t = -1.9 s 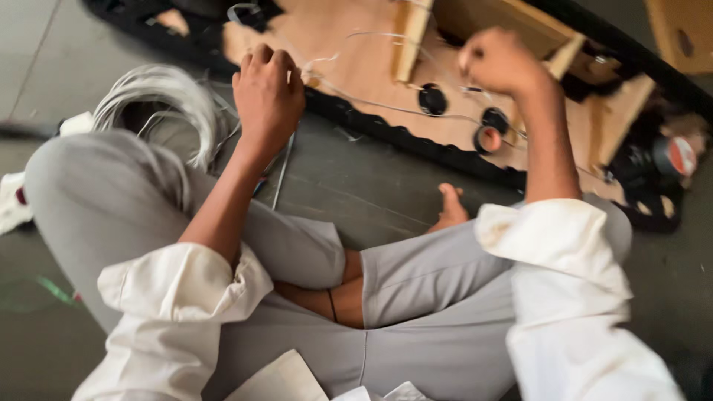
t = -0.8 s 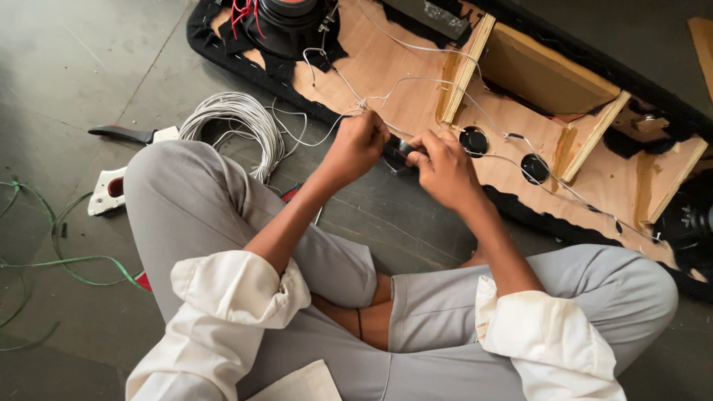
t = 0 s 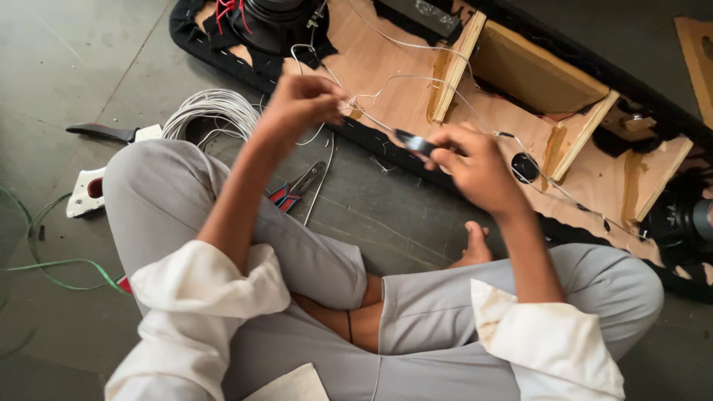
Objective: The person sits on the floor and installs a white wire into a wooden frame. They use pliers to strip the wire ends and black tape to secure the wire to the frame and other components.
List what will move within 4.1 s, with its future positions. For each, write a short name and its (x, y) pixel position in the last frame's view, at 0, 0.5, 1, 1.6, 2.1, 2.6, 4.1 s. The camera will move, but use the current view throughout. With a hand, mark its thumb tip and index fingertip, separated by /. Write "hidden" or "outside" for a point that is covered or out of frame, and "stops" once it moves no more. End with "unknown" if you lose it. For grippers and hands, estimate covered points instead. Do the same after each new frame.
black tape roll with orange core: (416, 143) (419, 140) (410, 154) (442, 131) (432, 158) (419, 173) hidden
left hand: (347, 101)/(352, 100) (389, 124)/(395, 128) (392, 138)/(389, 140) (321, 97)/(319, 102) (417, 134)/(415, 136) (399, 169)/(407, 167) (393, 137)/(398, 118)
right hand: (430, 155)/(424, 150) (437, 153)/(431, 146) (428, 158)/(422, 149) (451, 144)/(448, 139) (445, 162)/(442, 151) (422, 191)/(425, 166) (459, 22)/(467, 25)

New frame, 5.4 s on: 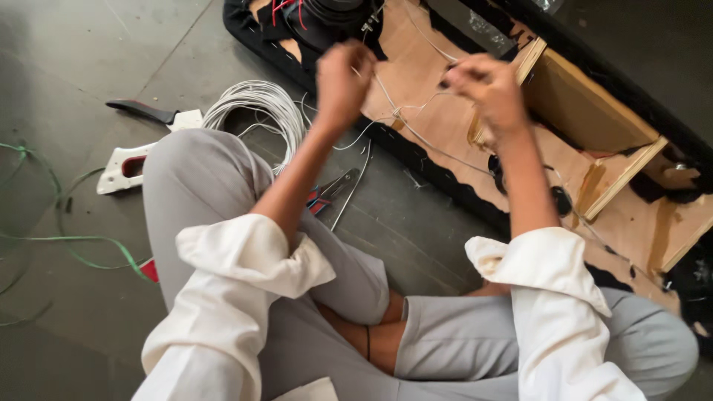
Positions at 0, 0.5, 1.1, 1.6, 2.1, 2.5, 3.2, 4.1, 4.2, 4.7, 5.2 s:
small strip of black tape: (447, 78) (396, 90) (388, 97) (386, 101) (385, 95) (387, 98) (390, 107) stops
left hand: (373, 54)/(372, 51) (386, 116)/(385, 105) (382, 108)/(378, 102) (382, 108)/(378, 101) (378, 98)/(376, 97) (380, 102)/(380, 98) (384, 104)/(385, 104) (378, 104)/(386, 100) (379, 103)/(385, 100) (381, 106)/(382, 101) (380, 110)/(383, 101)
right hand: (448, 77)/(451, 74) (396, 97)/(393, 88) (392, 104)/(389, 94) (389, 105)/(385, 94) (389, 105)/(386, 101) (385, 109)/(387, 105) (398, 106)/(398, 92) (404, 112)/(402, 110) (399, 115)/(395, 111) (391, 108)/(398, 112) (394, 106)/(396, 114)

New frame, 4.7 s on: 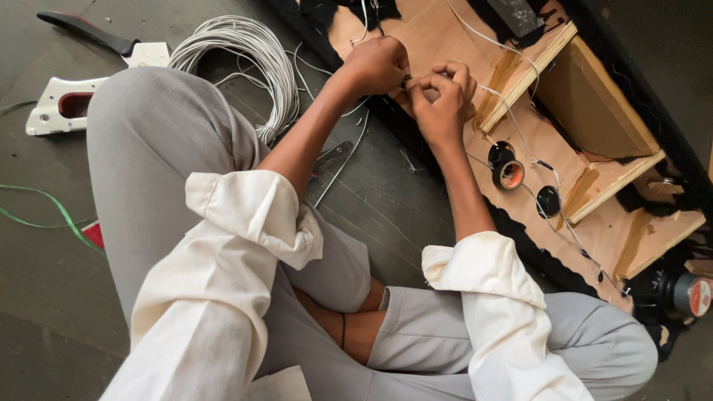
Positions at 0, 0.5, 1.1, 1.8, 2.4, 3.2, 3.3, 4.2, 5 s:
right hand: (411, 83)/(417, 90) (414, 82)/(414, 91) (419, 92)/(421, 93) (419, 93)/(430, 96) (414, 79)/(416, 73) (417, 64)/(418, 67) (421, 62)/(417, 60) (415, 81)/(416, 78) (427, 85)/(413, 67)

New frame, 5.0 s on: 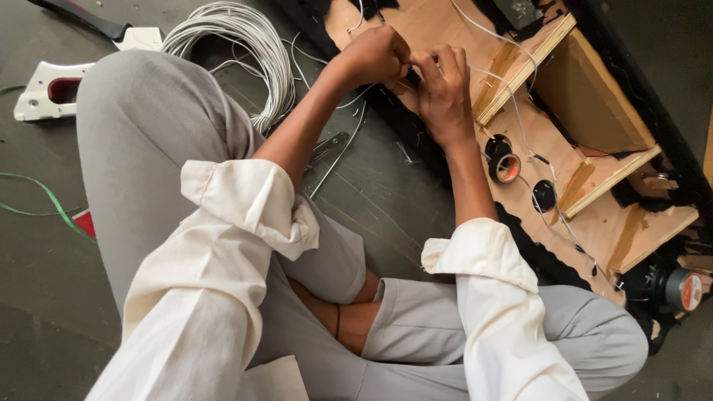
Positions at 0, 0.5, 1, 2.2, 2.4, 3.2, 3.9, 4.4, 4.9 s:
right hand: (426, 77)/(413, 58) (416, 68)/(417, 66) (419, 59)/(422, 62) (421, 77)/(425, 57) (423, 69)/(430, 51) (417, 68)/(418, 67) (421, 62)/(416, 54) (417, 72)/(414, 63) (418, 73)/(420, 69)

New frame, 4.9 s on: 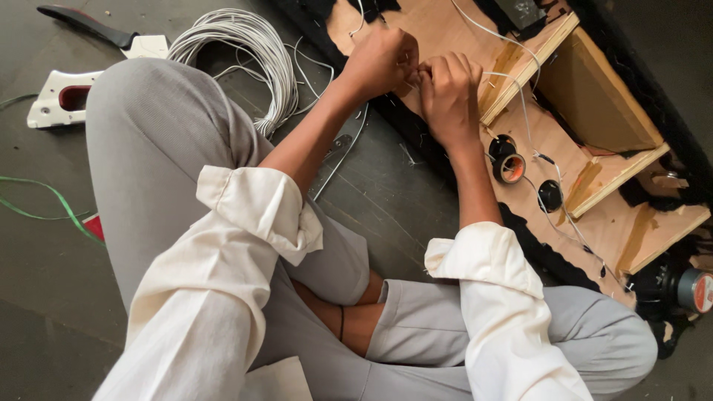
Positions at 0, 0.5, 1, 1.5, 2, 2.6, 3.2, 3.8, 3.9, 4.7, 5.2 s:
black tape roll with orange core: (509, 167) (509, 167) (509, 167) (509, 167) (509, 167) (509, 167) (509, 167) (525, 162) (522, 163) (512, 159) (512, 159)
left hand: (407, 68)/(408, 64) (406, 62)/(411, 61) (404, 74)/(408, 70) (405, 84)/(408, 80) (404, 55)/(400, 50) (404, 87)/(402, 74) (418, 75)/(419, 67) (416, 53)/(408, 48) (419, 52)/(416, 48) (399, 58)/(397, 51) (407, 78)/(398, 77)
right hand: (422, 73)/(425, 69) (425, 71)/(421, 58) (422, 75)/(427, 74) (425, 67)/(435, 54) (425, 66)/(426, 58) (426, 79)/(426, 80) (482, 56)/(472, 55) (516, 164)/(522, 166) (503, 168)/(512, 169) (438, 87)/(436, 64) (420, 71)/(422, 65)

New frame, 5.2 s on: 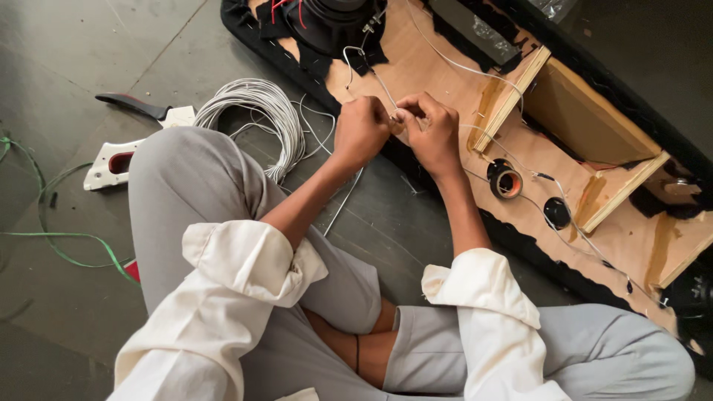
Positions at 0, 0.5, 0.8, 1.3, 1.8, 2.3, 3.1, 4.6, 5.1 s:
left hand: (392, 118)/(384, 119) (386, 117)/(374, 116) (389, 119)/(377, 116) (386, 111)/(388, 104) (392, 107)/(393, 102) stops

